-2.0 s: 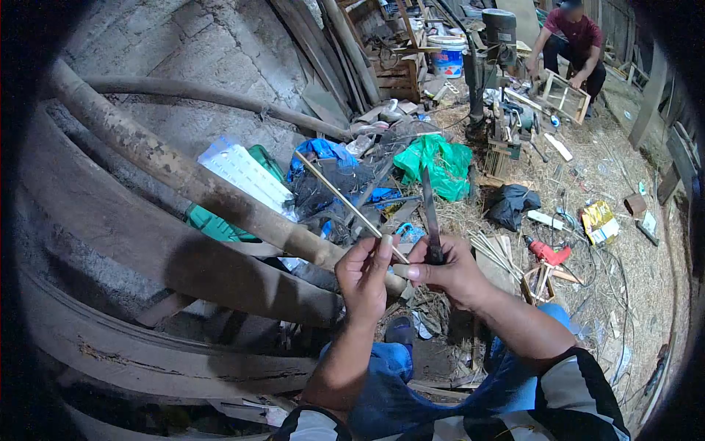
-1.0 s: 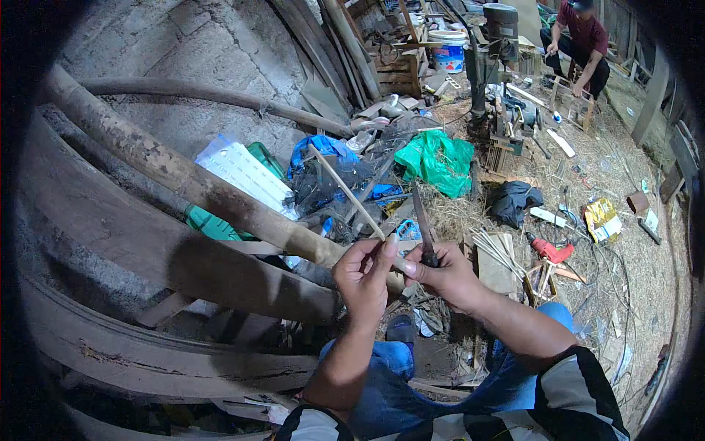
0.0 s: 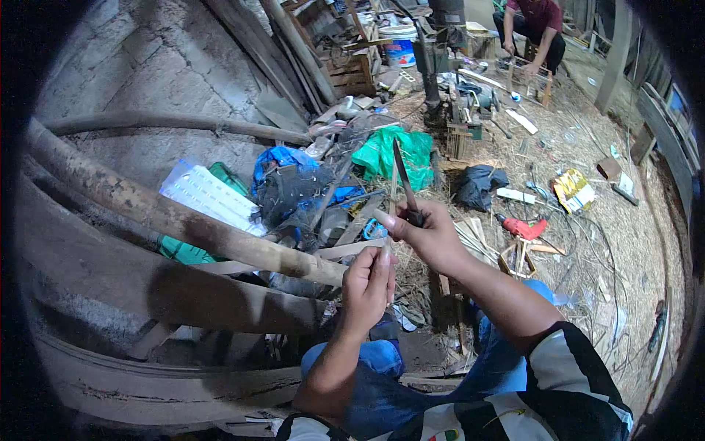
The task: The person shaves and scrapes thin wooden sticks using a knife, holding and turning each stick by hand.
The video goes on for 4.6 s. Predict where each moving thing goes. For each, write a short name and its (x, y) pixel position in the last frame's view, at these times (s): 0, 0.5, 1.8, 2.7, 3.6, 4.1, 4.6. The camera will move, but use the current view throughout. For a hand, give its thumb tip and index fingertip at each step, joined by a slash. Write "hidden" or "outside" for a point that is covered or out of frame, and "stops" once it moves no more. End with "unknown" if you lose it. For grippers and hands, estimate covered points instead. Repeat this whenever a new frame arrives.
thin wooden stick: (392, 209) (376, 200) (398, 215) (369, 252) (379, 245) (402, 264) (372, 256)
knife with dark handle: (408, 190) (413, 208) (398, 236) (421, 196) (385, 254) (417, 201) (381, 260)
left hand: (383, 252)/(395, 262) (356, 240)/(376, 256) (390, 243)/(403, 256) (368, 276)/(385, 285) (378, 271)/(391, 285) (397, 290)/(406, 302) (368, 280)/(378, 294)
right hand: (384, 220)/(391, 231) (397, 220)/(403, 220) (409, 232)/(417, 226) (430, 200)/(434, 198) (402, 246)/(407, 244) (435, 204)/(440, 205) (399, 260)/(405, 253)

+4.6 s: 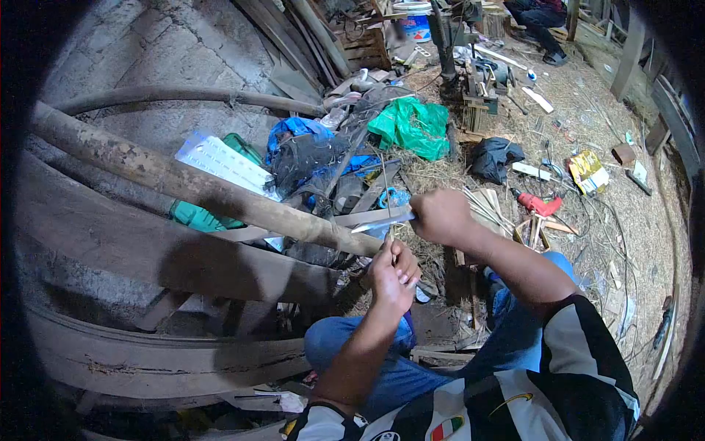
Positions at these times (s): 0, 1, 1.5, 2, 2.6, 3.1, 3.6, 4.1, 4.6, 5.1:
thin wooden stick: (390, 212) (424, 234) (370, 213) (385, 219) (378, 219) (396, 228) (401, 229) (382, 222) (388, 226) (385, 228)
knife with dark handle: (399, 218) (444, 161) (382, 228) (391, 212) (381, 233) (419, 165) (409, 175) (387, 234) (399, 217) (405, 192)
left hand: (386, 237)/(396, 251) (413, 258)/(421, 273) (367, 239)/(380, 254) (380, 242)/(391, 261) (370, 246)/(378, 266) (390, 252)/(400, 270) (391, 255)/(403, 273) (376, 251)/(390, 267) (381, 248)/(391, 267) (381, 251)/(394, 262)
right hand: (417, 218)/(423, 212) (459, 164)/(462, 165) (402, 226)/(411, 218) (414, 208)/(417, 199) (399, 234)/(408, 225) (432, 168)/(442, 170) (427, 180)/(436, 178) (406, 233)/(415, 224) (415, 213)/(424, 205) (421, 199)/(431, 199)

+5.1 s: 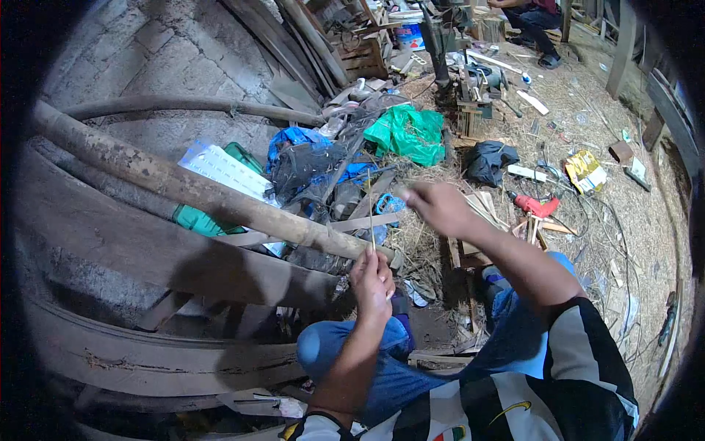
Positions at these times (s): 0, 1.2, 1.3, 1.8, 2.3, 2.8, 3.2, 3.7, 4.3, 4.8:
thin wooden stick: (372, 226) (375, 218) (375, 218) (373, 224) (378, 226) (351, 228) (327, 255) (391, 253) (375, 228) (389, 232)
knife with dark handle: (391, 192) (375, 241) (376, 238) (382, 227) (394, 209) (385, 196) (391, 209) (411, 177) (386, 238) (392, 237)
left hand: (368, 248)/(382, 260) (372, 248)/(382, 249) (370, 250)/(381, 251) (367, 250)/(380, 260) (368, 254)/(380, 261) (352, 249)/(365, 257) (363, 248)/(367, 236) (378, 260)/(385, 280) (371, 251)/(384, 261) (385, 253)/(398, 267)
right hand: (405, 197)/(417, 198) (392, 241)/(402, 232) (394, 238)/(403, 229) (402, 221)/(410, 213) (406, 209)/(415, 202) (396, 211)/(403, 218) (387, 231)/(387, 250) (410, 195)/(417, 193) (404, 237)/(410, 229) (412, 229)/(417, 226)

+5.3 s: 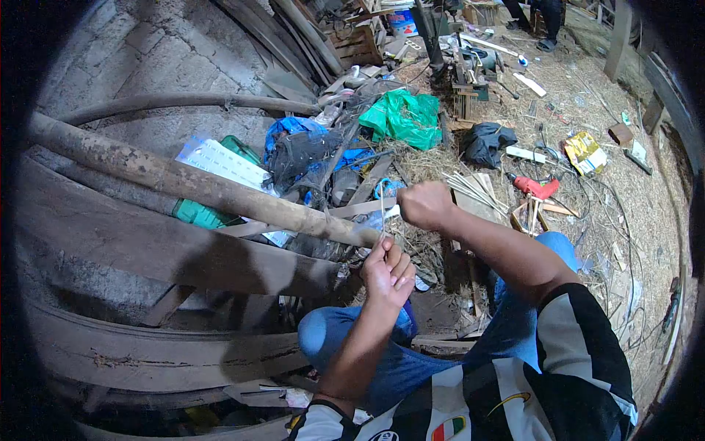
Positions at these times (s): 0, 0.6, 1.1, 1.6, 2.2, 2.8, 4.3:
thin wooden stick: (383, 226) (375, 240) (343, 227) (361, 187) (382, 208) (362, 205) (385, 224)
knife with dark handle: (391, 211) (408, 162) (364, 162) (365, 212) (403, 136) (361, 225) (405, 145)
left hand: (383, 238)/(388, 245) (372, 269)/(383, 278) (343, 250)/(360, 254) (359, 220)/(379, 220) (374, 239)/(390, 248) (356, 233)/(375, 242) (380, 251)/(393, 264)
right hand: (408, 202)/(413, 202) (418, 164)/(422, 169) (383, 173)/(397, 174) (389, 214)/(396, 201) (421, 147)/(428, 143) (385, 227)/(391, 214) (420, 152)/(425, 148)

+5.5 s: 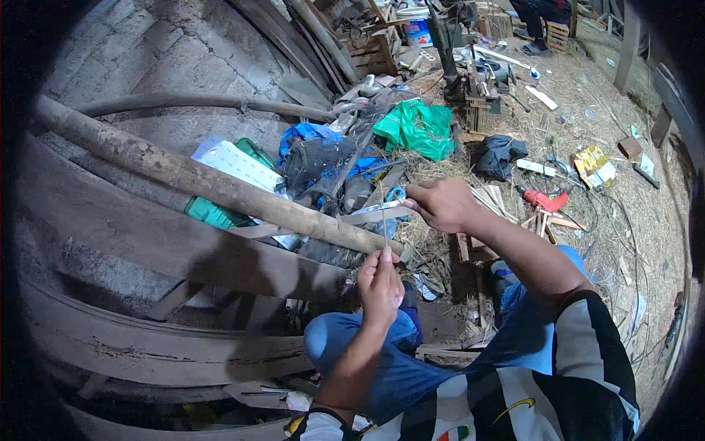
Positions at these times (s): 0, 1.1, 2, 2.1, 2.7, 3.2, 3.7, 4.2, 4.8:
thin wooden stick: (386, 234) (383, 235) (391, 222) (383, 219) (388, 248) (397, 239) (406, 239) (384, 237) (384, 244)
knife with dark handle: (394, 204) (392, 212) (400, 190) (386, 219) (399, 182) (421, 155) (403, 164) (387, 223) (410, 161)
left hand: (383, 251)/(397, 260) (376, 256)/(391, 259) (392, 242)/(403, 251) (383, 240)/(396, 248) (382, 253)/(396, 257) (386, 260)/(403, 269) (397, 249)/(414, 260) (378, 249)/(392, 259) (373, 257)/(388, 269)
right hand: (407, 205)/(417, 196) (408, 214)/(414, 205) (410, 197)/(419, 200) (406, 218)/(416, 215) (414, 185)/(426, 185) (430, 167)/(442, 168) (407, 191)/(412, 199) (404, 225)/(414, 217) (424, 175)/(427, 181)

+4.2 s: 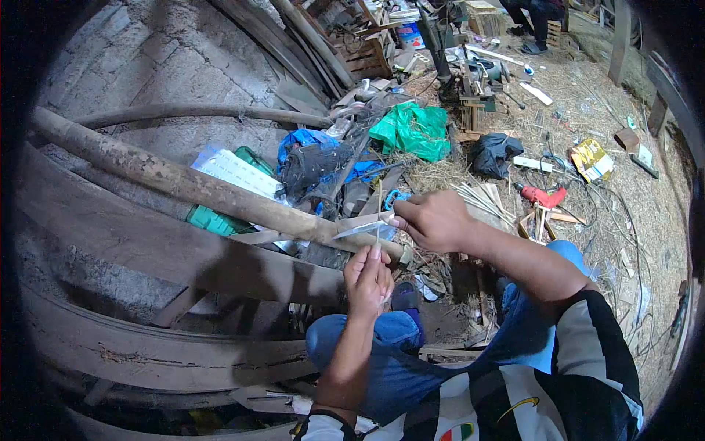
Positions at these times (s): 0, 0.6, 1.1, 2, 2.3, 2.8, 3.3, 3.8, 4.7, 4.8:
thin wooden stick: (378, 237) (379, 245) (387, 239) (374, 234) (379, 244) (381, 237) (387, 243) (382, 243) (402, 216) (400, 215)
knife with dark handle: (380, 224) (402, 162) (397, 171) (375, 244) (402, 190) (380, 240) (401, 202) (397, 175) (427, 132) (424, 132)
left hand: (372, 249)/(386, 259) (369, 258)/(383, 269) (377, 255)/(395, 258) (376, 252)/(384, 259) (377, 257)/(385, 265) (380, 255)/(385, 259) (383, 252)/(389, 257) (372, 257)/(388, 261) (387, 226)/(402, 236) (385, 226)/(400, 236)
right hand: (396, 225)/(407, 217) (415, 175)/(420, 181) (404, 189)/(413, 191) (395, 246)/(403, 235) (412, 197)/(423, 192) (396, 243)/(404, 233) (411, 202)/(423, 199) (405, 191)/(412, 194) (416, 156)/(424, 172) (412, 156)/(425, 170)

